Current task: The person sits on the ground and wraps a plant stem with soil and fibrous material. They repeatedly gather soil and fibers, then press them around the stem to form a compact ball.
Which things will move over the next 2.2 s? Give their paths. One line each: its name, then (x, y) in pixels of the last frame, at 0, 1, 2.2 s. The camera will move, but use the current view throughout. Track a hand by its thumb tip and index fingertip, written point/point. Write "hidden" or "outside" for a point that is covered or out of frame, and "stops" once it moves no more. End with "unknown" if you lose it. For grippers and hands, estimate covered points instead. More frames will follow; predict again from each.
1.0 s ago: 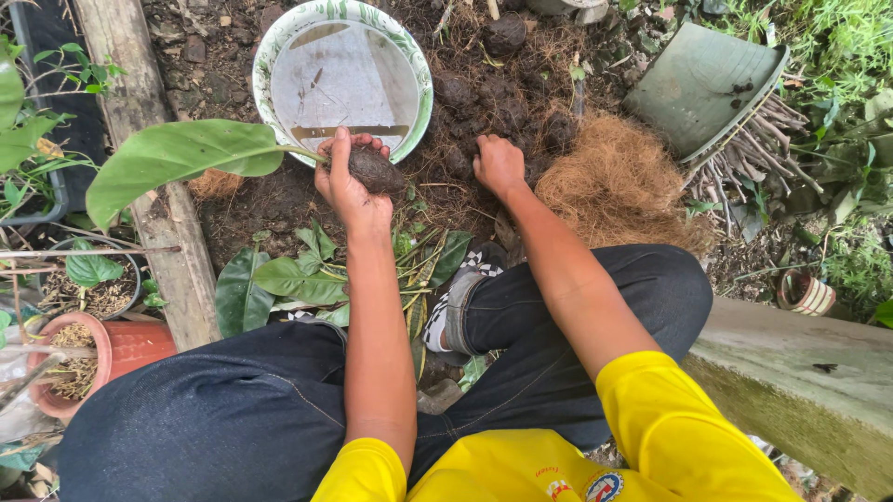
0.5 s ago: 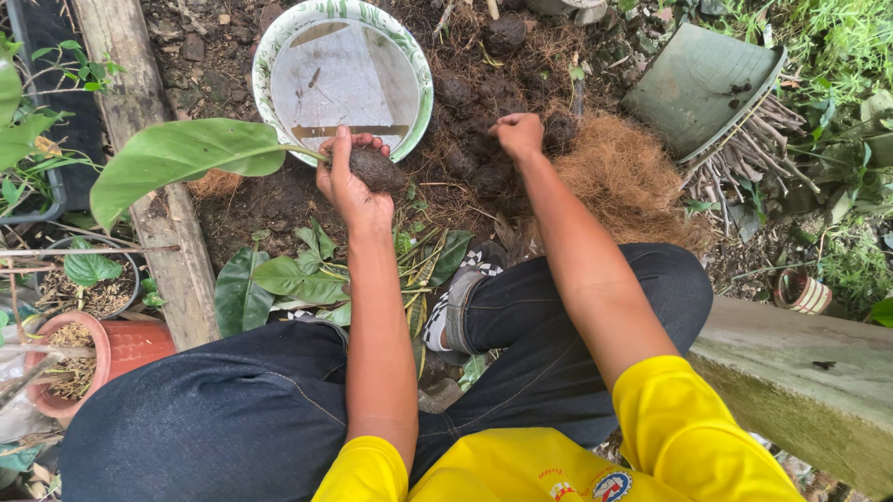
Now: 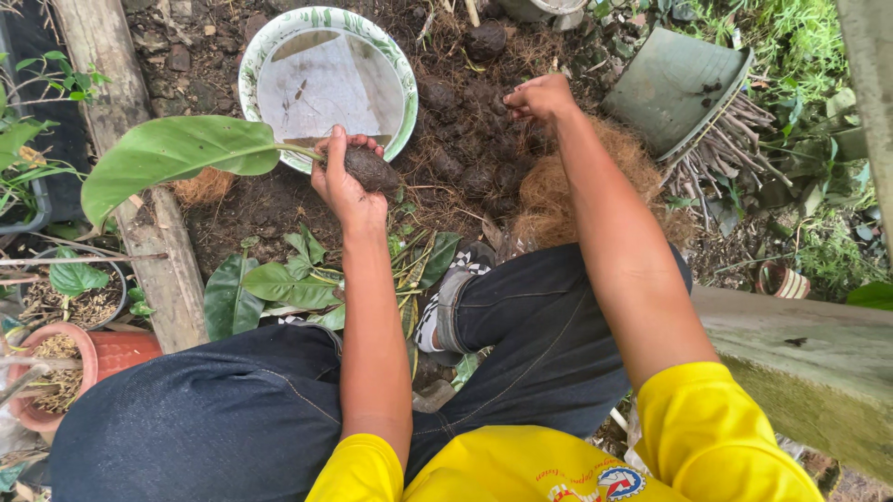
leafy plant cutting with soil ball: (367, 167) (371, 176) (404, 177)
left hand: (336, 130)/(339, 143) (342, 137)/(342, 148) (373, 142)/(395, 143)
right hand: (509, 99)/(514, 94) (517, 116)/(521, 113) (516, 104)/(507, 93)

